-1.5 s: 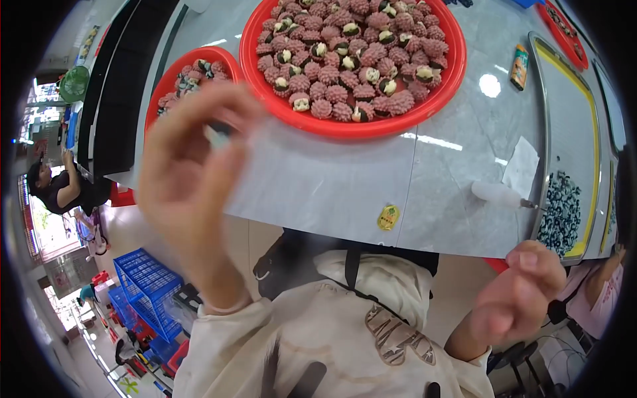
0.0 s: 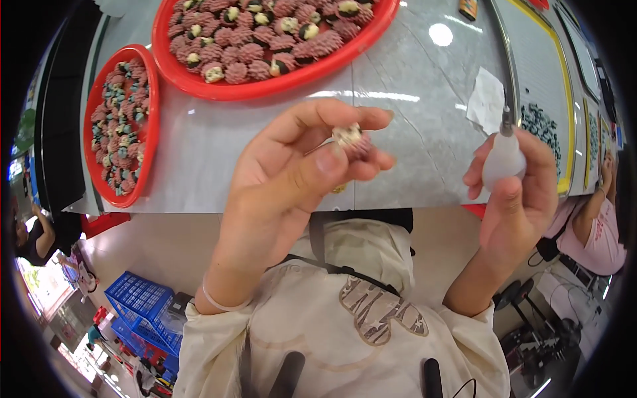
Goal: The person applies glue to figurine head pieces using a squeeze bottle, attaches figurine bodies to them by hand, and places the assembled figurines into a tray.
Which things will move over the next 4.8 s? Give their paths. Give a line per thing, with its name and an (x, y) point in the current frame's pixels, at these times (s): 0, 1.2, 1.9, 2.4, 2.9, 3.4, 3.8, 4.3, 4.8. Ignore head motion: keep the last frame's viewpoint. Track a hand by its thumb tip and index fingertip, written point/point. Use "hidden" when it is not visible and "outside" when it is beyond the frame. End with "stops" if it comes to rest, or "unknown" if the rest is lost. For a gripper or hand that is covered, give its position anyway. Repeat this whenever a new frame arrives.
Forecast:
translucent glue squeeze bottle: (504, 162) (515, 219) (461, 131) stops
pink and cream figurine head: (351, 142) (396, 200) (398, 200) (415, 203) (420, 218) (401, 204) hidden hidden hidden
small blue figurine body: hidden hidden hidden (553, 168) (436, 224) (414, 209) hidden hidden hidden
left hand: (342, 142)/(351, 104) (403, 213)/(389, 168) (399, 207)/(383, 175) (415, 208)/(406, 174) (424, 235)/(402, 184) (410, 247)/(388, 191) (105, 117)/(111, 88) (293, 17)/outside outside
right hand: (517, 183)/(510, 128) (543, 280)/(554, 197) (525, 150)/(533, 128) (551, 175)/(557, 157) (435, 235)/(466, 217) (415, 217)/(438, 211) (503, 269)/(514, 218) (531, 163)/(526, 147) (493, 147)/(499, 126)

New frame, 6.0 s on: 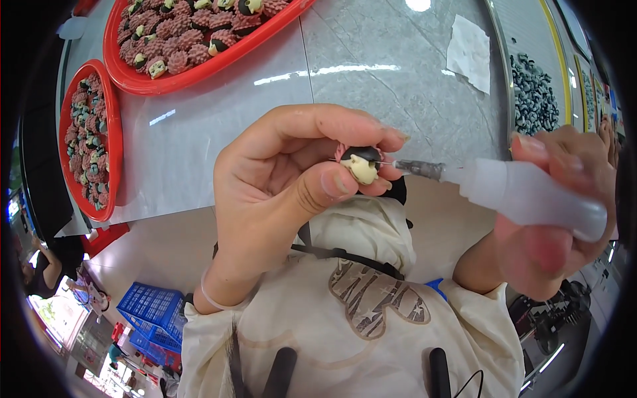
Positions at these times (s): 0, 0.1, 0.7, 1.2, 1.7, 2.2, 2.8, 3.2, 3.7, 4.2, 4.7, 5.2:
translucent glue squeeze bottle: (523, 194) (523, 199) (460, 66) (425, 69) (425, 69) (425, 69) (425, 69) (425, 69) (425, 69) (411, 78) (538, 133) (532, 192)
pink and cream figurine head: (360, 164) (362, 164) (362, 163) (359, 152) (368, 158) (424, 183) (392, 174) hidden hidden hidden hidden hidden
small blue figurine body: hidden hidden hidden hidden (560, 122) (488, 189) (411, 179) hidden hidden hidden hidden hidden
pink and cream figurine head: hidden hidden hidden hidden hidden hidden hidden hidden hidden (216, 54) (346, 129) (369, 160)
left hand: (364, 182)/(357, 120) (366, 181)/(358, 120) (360, 176)/(354, 131) (355, 157)/(340, 122) (363, 167)/(351, 127) (433, 199)/(400, 138) (407, 220)/(385, 150) (73, 134)/(67, 105) outside (233, 75)/(226, 17) (352, 147)/(347, 94) (373, 173)/(361, 118)
right hand: (540, 232)/(537, 115) (530, 222)/(525, 108) (450, 100)/(486, 63) (546, 126)/(550, 120) (571, 126)/(566, 114) (509, 211)/(508, 160) (410, 192)/(448, 181) (534, 241)/(533, 151) (537, 139)/(526, 118) (420, 105)/(429, 61) (571, 205)/(541, 99) (547, 275)/(567, 150)

